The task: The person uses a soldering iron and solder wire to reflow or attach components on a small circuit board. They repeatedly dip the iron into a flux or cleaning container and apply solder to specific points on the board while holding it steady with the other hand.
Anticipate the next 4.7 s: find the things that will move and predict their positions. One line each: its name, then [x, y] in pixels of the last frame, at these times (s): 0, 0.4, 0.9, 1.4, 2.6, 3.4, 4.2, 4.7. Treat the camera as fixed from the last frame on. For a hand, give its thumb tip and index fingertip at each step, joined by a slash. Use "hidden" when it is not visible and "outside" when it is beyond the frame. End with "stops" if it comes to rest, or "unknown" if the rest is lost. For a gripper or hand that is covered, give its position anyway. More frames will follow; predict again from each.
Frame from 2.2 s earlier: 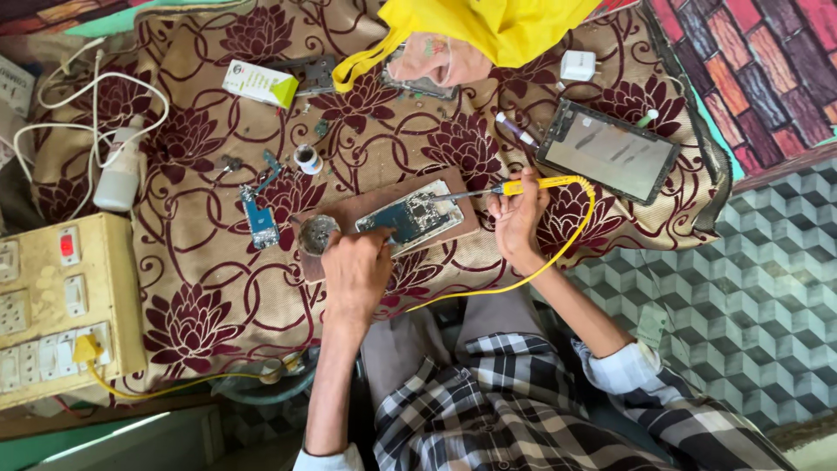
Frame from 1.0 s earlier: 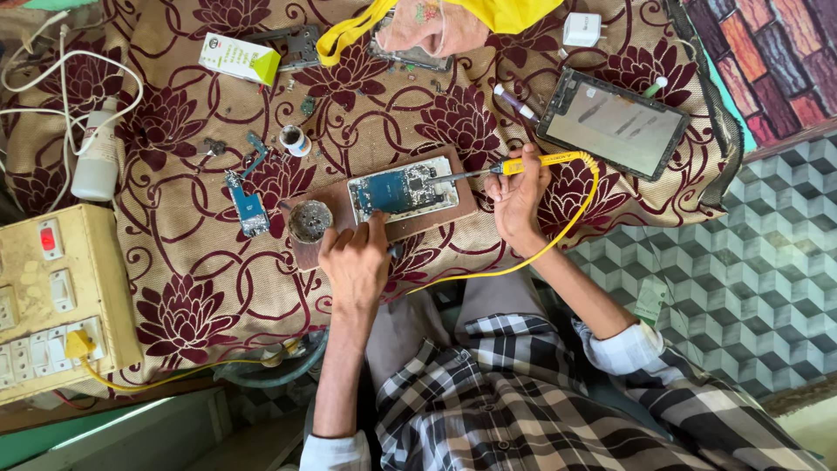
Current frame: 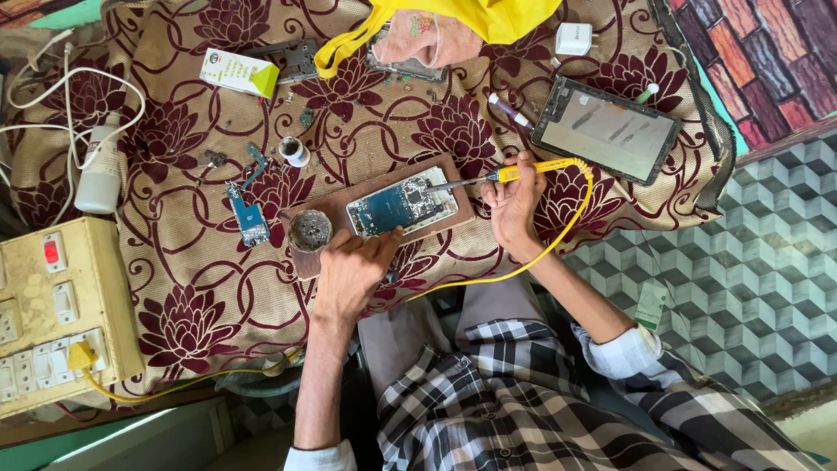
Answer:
small orange and grey screwdriver: [390, 276] [390, 276] [390, 276] [400, 259] [329, 302] [340, 280] [328, 254] [376, 233]
left hand: [379, 246]/[394, 230] [372, 251]/[395, 228] [377, 236]/[396, 228] [376, 253]/[389, 230] [332, 280]/[333, 273] [350, 251]/[342, 251] [345, 239]/[337, 222] [380, 251]/[393, 231]

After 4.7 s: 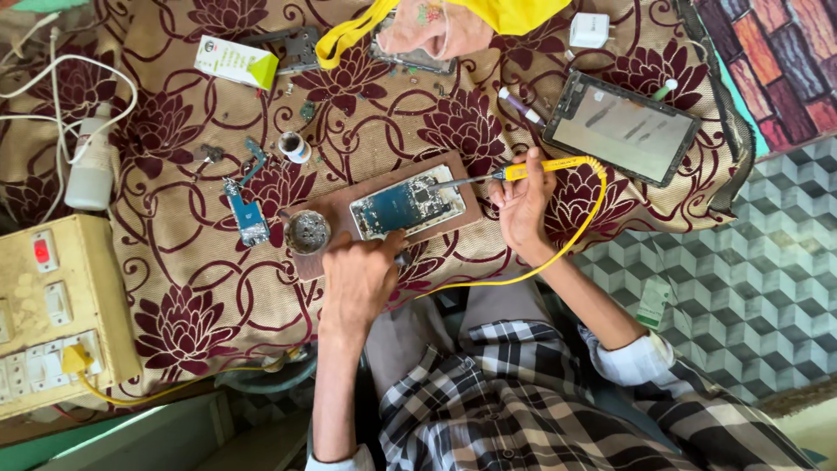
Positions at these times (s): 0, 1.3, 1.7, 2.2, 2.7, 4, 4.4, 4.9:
yellow soldering iron: [517, 171] [516, 174] [523, 169] [521, 175] [527, 178] [506, 191] [502, 193] [511, 190]
small orange and grey screwdriver: [400, 259] [378, 224] [383, 204] [339, 222] [382, 201] [374, 210] stops
left hand: [386, 256]/[400, 235] [386, 226]/[390, 225] [401, 209]/[397, 209] [322, 207]/[302, 201] [385, 195]/[384, 178] [378, 208]/[380, 196] [378, 210]/[378, 194] [379, 210]/[380, 201]
right hand: [539, 155]/[520, 164] [541, 156]/[520, 168] [546, 152]/[524, 164] [547, 157]/[523, 168] [546, 159]/[526, 168] [522, 171]/[506, 181] [517, 174]/[508, 184] [530, 172]/[519, 176]

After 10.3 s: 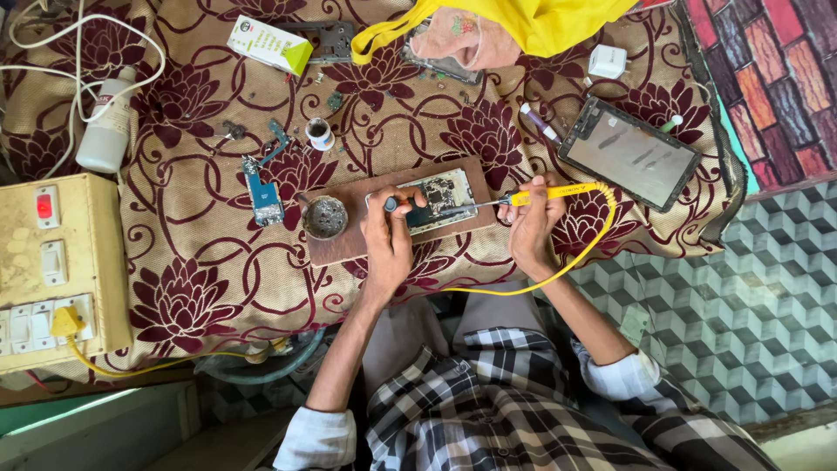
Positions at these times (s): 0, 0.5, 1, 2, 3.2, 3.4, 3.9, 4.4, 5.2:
yellow soldering iron: [522, 198] [527, 199] [522, 199] [498, 158] [511, 173] [532, 171] [531, 194] [531, 192] [513, 188]
right hand: [537, 181]/[528, 189] [542, 183]/[537, 191] [541, 182]/[530, 192] [484, 141]/[496, 164] [519, 149]/[514, 165] [549, 156]/[546, 161] [551, 178]/[545, 184] [549, 175]/[538, 185] [525, 165]/[519, 178]

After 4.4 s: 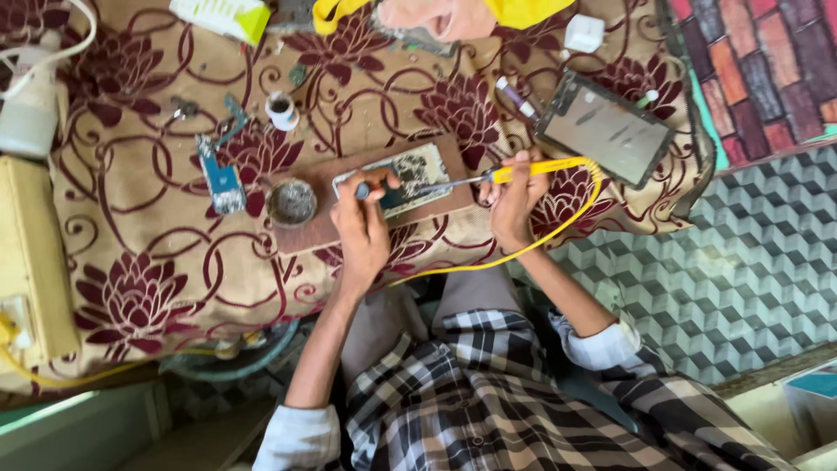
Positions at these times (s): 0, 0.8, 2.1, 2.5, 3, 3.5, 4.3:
yellow soldering iron: [505, 174] [486, 169] [455, 114] [461, 126] [485, 158] [492, 158] [501, 189]
right hand: [522, 156]/[511, 166] [498, 146]/[492, 159] [442, 99]/[457, 119] [454, 108]/[466, 132] [488, 137]/[488, 159] [497, 143]/[489, 157] [517, 173]/[510, 183]

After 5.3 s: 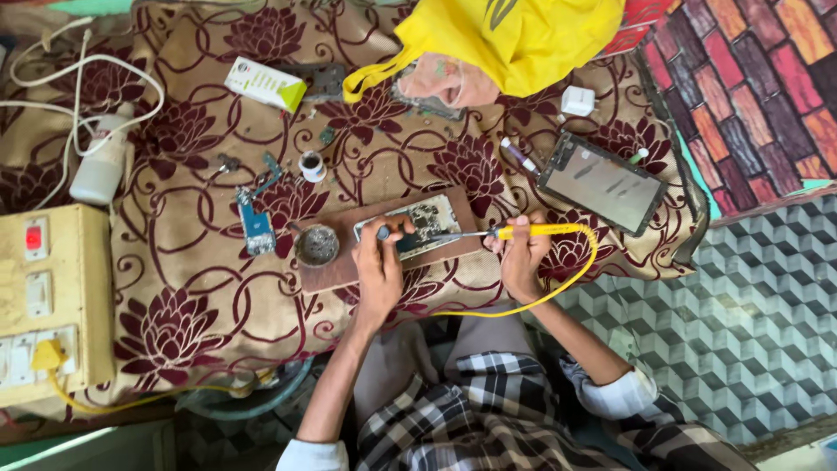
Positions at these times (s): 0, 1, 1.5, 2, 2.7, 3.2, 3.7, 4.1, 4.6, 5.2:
yellow soldering iron: [506, 232] [506, 230] [514, 231] [509, 232] [513, 231] [511, 231] [509, 230] [509, 230] [492, 189] [477, 171]
right hand: [520, 217]/[516, 228] [520, 219]/[516, 227] [530, 218]/[523, 225] [524, 220]/[516, 227] [527, 219]/[528, 225] [527, 218]/[520, 226] [526, 221]/[515, 223] [524, 215]/[515, 220] [494, 171]/[495, 188] [473, 156]/[476, 176]

